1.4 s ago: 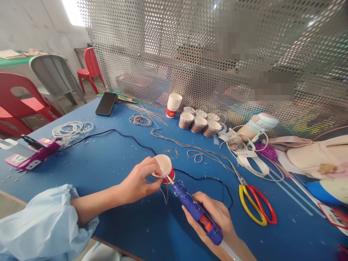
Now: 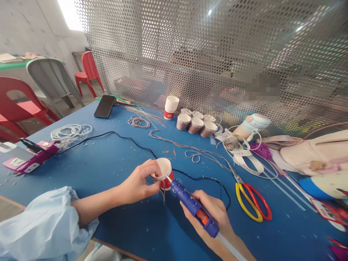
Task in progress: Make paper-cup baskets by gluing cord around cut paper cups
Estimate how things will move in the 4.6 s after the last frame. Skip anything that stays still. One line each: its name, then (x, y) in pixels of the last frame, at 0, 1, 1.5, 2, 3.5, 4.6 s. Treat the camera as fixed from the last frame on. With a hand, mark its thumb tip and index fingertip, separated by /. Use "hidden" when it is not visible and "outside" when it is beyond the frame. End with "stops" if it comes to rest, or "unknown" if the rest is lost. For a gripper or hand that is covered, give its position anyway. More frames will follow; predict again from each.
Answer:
blue hot glue gun: (192, 206) (191, 207) (196, 201) (195, 204) (201, 168) (202, 169)
red and white cut paper cup: (164, 173) (166, 175) (166, 174) (166, 175) (160, 166) (162, 173)
left hand: (156, 181)/(156, 184) (156, 180)/(157, 184) (155, 181)/(156, 184) (156, 181)/(156, 184) (154, 173)/(153, 175) (157, 179)/(157, 185)
right hand: (186, 204)/(191, 209) (185, 205)/(191, 212) (187, 200)/(194, 209) (185, 201)/(194, 211) (206, 180)/(209, 173) (166, 186)/(170, 188)

